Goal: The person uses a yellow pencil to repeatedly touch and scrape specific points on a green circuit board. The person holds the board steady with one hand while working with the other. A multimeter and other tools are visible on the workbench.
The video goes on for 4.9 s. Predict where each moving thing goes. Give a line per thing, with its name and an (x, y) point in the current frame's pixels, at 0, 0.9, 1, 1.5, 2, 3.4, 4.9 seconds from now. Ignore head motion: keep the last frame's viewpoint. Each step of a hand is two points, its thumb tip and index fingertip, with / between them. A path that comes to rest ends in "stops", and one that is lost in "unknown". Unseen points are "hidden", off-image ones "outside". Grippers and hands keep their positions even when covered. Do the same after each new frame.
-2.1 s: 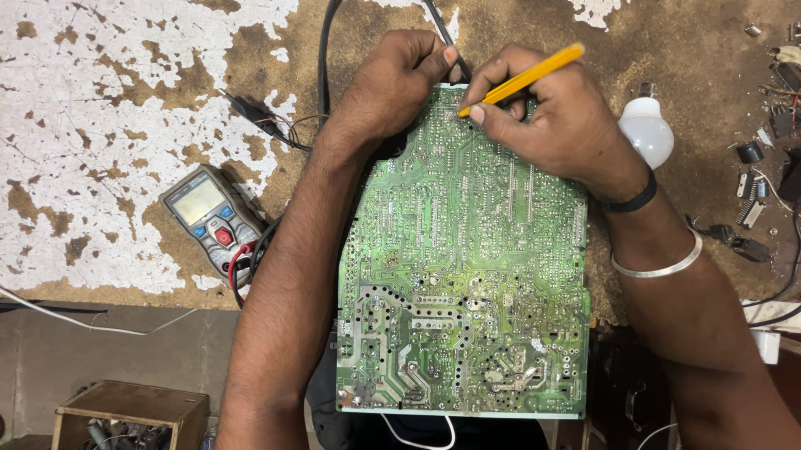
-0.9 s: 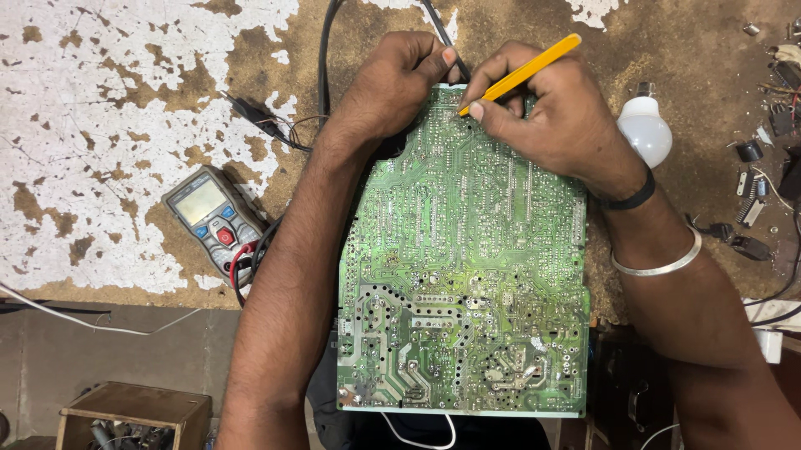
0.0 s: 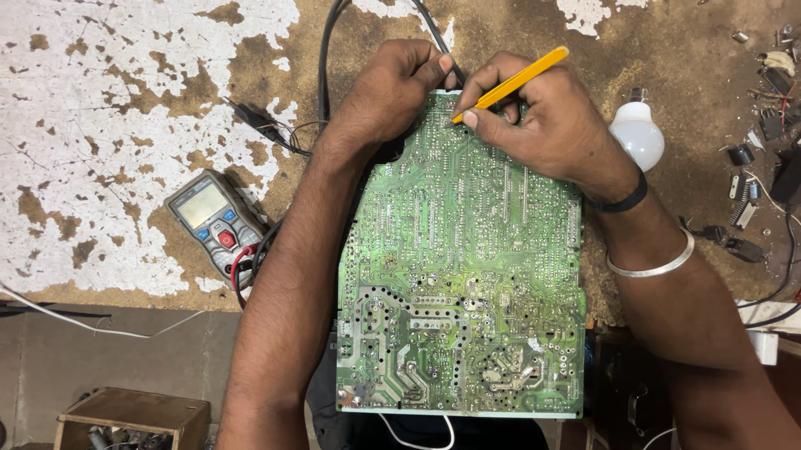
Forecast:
yellow pencil-like tool: (509, 86) (515, 86) (516, 85) (516, 87) (511, 90) (526, 70) (523, 68)
right hand: (464, 123)/(467, 108) (470, 122)/(470, 109) (470, 124)/(471, 111) (471, 127)/(471, 113) (471, 129)/(472, 114) (479, 103)/(483, 92) (478, 98)/(482, 80)

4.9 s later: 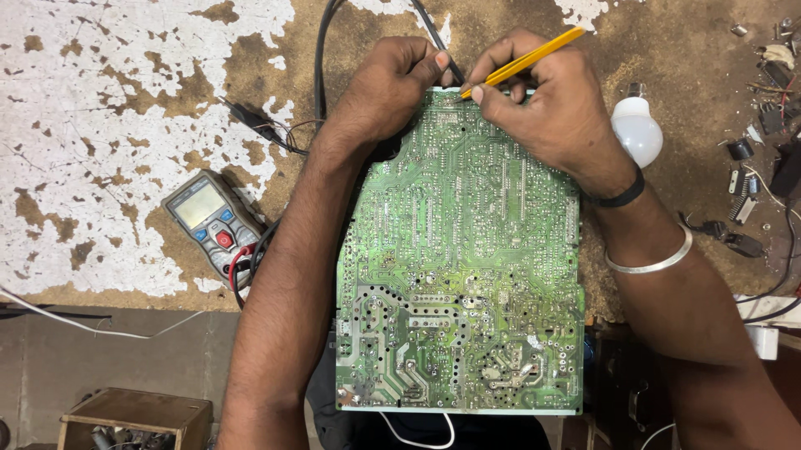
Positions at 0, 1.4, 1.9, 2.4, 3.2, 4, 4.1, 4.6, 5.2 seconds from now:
right hand: (475, 95)/(480, 77) (478, 90)/(478, 76) (475, 92)/(478, 76) (475, 95)/(477, 79) (479, 91)/(482, 74) (489, 102)/(489, 93) (490, 94)/(490, 85) stops

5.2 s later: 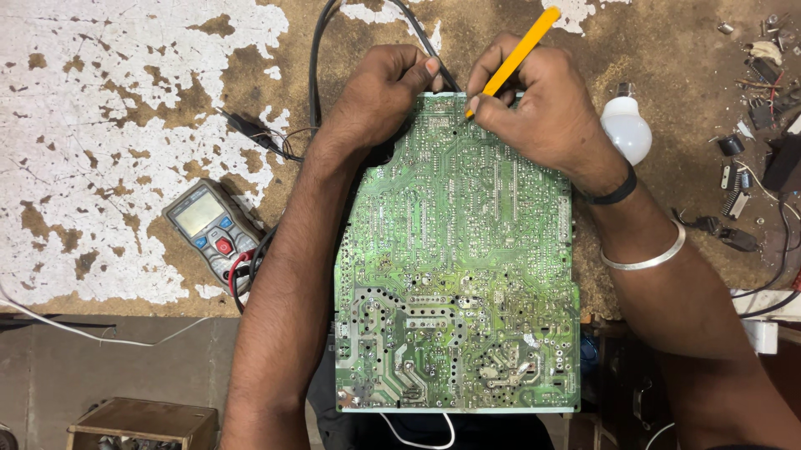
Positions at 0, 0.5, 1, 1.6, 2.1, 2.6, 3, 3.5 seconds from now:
yellow pencil-like tool: (512, 64) (495, 69) (481, 73) (499, 61) stops
left hand: (436, 60)/(435, 91) (424, 71)/(422, 93) (420, 74)/(411, 106) (425, 73)/(419, 100) (428, 71)/(420, 99) stops
right hand: (475, 101)/(480, 89) (460, 110)/(464, 97) (455, 113)/(456, 103) (464, 102)/(465, 90) (468, 99)/(469, 87) stops

